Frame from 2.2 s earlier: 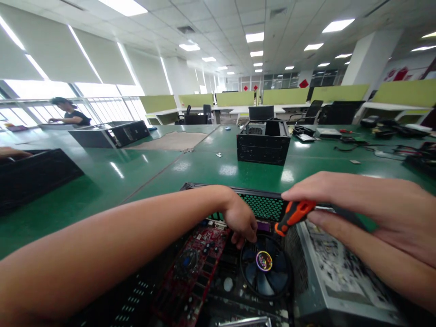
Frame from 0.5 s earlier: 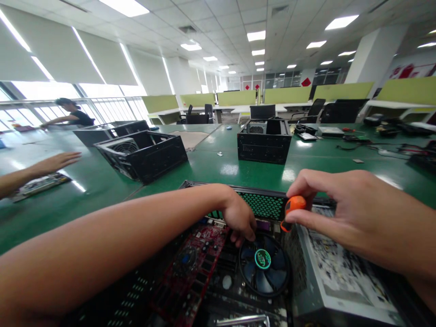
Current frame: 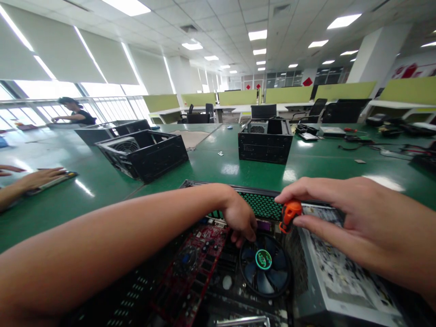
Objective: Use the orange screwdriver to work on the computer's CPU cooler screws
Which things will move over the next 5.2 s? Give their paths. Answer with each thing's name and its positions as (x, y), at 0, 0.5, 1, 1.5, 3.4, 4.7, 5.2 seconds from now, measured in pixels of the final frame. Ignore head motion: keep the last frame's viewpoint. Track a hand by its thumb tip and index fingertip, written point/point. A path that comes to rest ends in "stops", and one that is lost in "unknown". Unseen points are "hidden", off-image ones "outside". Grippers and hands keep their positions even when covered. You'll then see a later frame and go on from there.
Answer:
orange and black screwdriver: (290, 215) (303, 267) (307, 260) (306, 260) (267, 267) hidden hidden
right hand: (294, 211)/(278, 217) (290, 238)/(286, 216) (295, 243)/(290, 221) (290, 247)/(286, 229) (283, 251)/(261, 264) unknown

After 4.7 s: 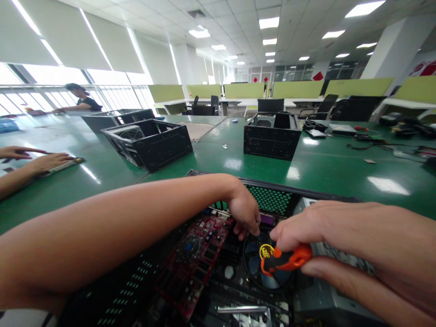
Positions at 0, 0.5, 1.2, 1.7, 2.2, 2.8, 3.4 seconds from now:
orange and black screwdriver: hidden hidden (334, 193) (315, 195) (316, 202) (314, 203) (313, 199)
left hand: (250, 243)/(245, 239) (255, 243)/(246, 239) (260, 242)/(253, 236) (258, 243)/(249, 236) (260, 240)/(251, 236) stops

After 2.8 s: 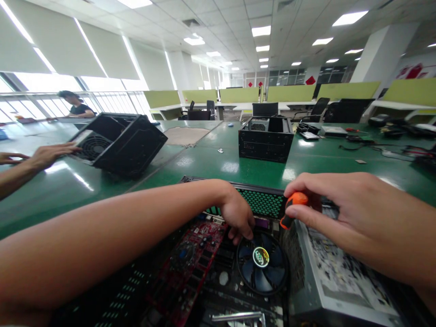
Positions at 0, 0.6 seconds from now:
right hand: (279, 219)/(285, 209) (288, 196)/(274, 208)

